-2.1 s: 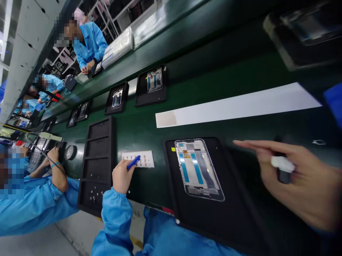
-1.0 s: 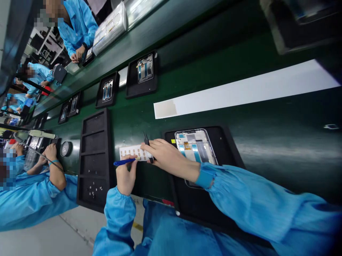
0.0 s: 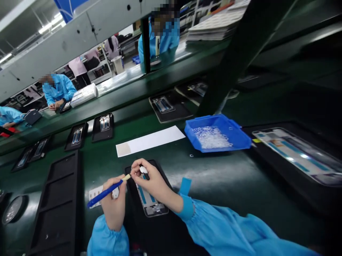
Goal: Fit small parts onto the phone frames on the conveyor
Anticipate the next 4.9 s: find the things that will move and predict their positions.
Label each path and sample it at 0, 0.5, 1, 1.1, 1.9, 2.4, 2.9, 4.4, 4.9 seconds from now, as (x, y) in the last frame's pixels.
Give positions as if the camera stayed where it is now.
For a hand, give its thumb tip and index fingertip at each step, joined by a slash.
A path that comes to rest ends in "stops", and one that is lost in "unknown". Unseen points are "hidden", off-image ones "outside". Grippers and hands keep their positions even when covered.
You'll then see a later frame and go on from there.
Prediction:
blue pen-shaped tool: (108, 191) (113, 176) (116, 176) (118, 173) (128, 168) (134, 170) (139, 174) (139, 180) (137, 181)
black tweezers with white tape: (143, 171) (226, 128) (164, 161) (157, 168) stops
left hand: (122, 181)/(118, 180) (130, 174)/(122, 172) (129, 173)/(124, 172) (130, 173)/(126, 171) (139, 171)/(137, 168) (143, 172)/(142, 169) (147, 173)/(148, 170) (146, 175)/(148, 172) (146, 175)/(147, 172)
right hand: (133, 174)/(133, 169) (217, 127)/(214, 124) (162, 161)/(154, 158) (156, 166)/(148, 165) (156, 174)/(147, 165) (159, 177)/(148, 166) stops

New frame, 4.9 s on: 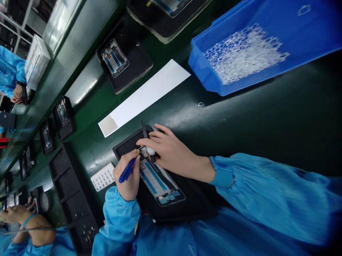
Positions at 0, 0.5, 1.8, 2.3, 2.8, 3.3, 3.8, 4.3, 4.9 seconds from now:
blue pen-shaped tool: (128, 169) (122, 163) (150, 167) (140, 158) (127, 136) (130, 137) (129, 136) (114, 137) (132, 142)
black tweezers with white tape: (148, 144) (148, 143) (150, 143) (214, 92) (123, 107) (122, 110) (122, 105) (159, 131) (153, 138)
left hand: (137, 158)/(136, 154) (135, 155)/(133, 153) (132, 163)/(138, 151) (125, 155)/(131, 144) (113, 136)/(119, 126) (114, 136)/(123, 126) (113, 136)/(123, 125) (116, 139)/(120, 134) (134, 147)/(135, 151)
right hand: (157, 149)/(139, 146) (157, 148)/(139, 145) (147, 147)/(137, 145) (196, 89)/(187, 69) (112, 113)/(116, 114) (114, 116)/(119, 116) (114, 112)/(118, 114) (142, 138)/(151, 138) (139, 145)/(147, 148)

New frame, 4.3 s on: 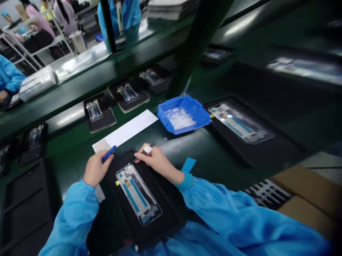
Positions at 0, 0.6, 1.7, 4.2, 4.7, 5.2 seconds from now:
blue pen-shaped tool: (108, 154) (123, 160) (129, 159) hidden hidden (91, 212)
black tweezers with white tape: (146, 150) (141, 156) (143, 159) (144, 152) (140, 151) (162, 145)
black tray with phone frame: (35, 141) (35, 141) (35, 141) hidden hidden (138, 186)
left hand: (111, 155)/(113, 152) (125, 165)/(124, 170) (126, 167)/(125, 168) unknown
right hand: (135, 153)/(140, 156) (131, 160)/(136, 164) (132, 161)/(138, 165) (138, 146)/(133, 147) (132, 150)/(133, 143) (156, 148)/(154, 140)

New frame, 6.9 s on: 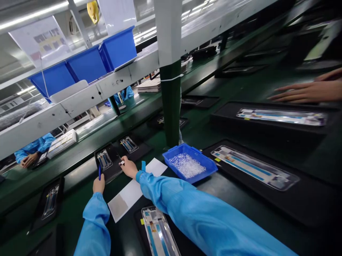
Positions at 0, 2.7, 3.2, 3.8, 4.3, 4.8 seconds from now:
blue pen-shaped tool: (99, 171) outside outside outside outside outside
black tweezers with white tape: (122, 163) hidden (158, 206) outside outside outside
black tray with phone frame: (159, 233) (159, 233) outside outside stops
left hand: (101, 175)/(104, 179) outside outside outside outside outside

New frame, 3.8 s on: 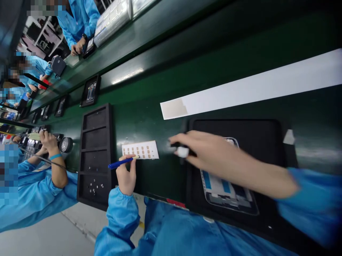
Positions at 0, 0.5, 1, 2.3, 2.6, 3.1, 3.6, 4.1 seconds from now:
blue pen-shaped tool: (122, 162) (112, 162) (151, 173) (184, 139) (193, 164) (201, 171) (185, 137) (181, 132)
black tweezers with white tape: (182, 149) (157, 154) (212, 151) outside (324, 156) (313, 153) hidden (247, 138)
left hand: (133, 159)/(132, 157) (128, 157)/(122, 157) (173, 158)/(169, 160) (229, 140)/(197, 138) (231, 154)/(224, 155) (238, 157)/(229, 158) (227, 143)/(194, 137) (211, 136)/(190, 132)
right hand: (183, 152)/(169, 145) (150, 158)/(147, 152) (188, 152)/(193, 143) (287, 150)/(304, 135) (269, 148)/(275, 139) (268, 149)/(276, 138) unknown

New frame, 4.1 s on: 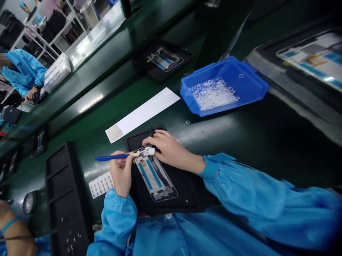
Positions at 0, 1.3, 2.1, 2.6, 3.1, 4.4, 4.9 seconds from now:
blue pen-shaped tool: (116, 156) (138, 161) (157, 172) (166, 177) (131, 143) (145, 145) (146, 145)
black tweezers with white tape: (151, 148) (160, 152) (163, 143) (175, 123) (129, 119) (169, 142) (169, 142)
left hand: (131, 154)/(124, 154) (147, 155)/(146, 153) (141, 164)/(148, 154) (146, 164)/(149, 157) (119, 146)/(126, 135) (145, 150)/(146, 154) (147, 151)/(145, 155)
right hand: (152, 148)/(144, 149) (164, 148)/(154, 148) (159, 139)/(153, 140) (164, 120)/(158, 123) (123, 123)/(126, 123) (156, 145)/(162, 150) (156, 145)/(162, 150)

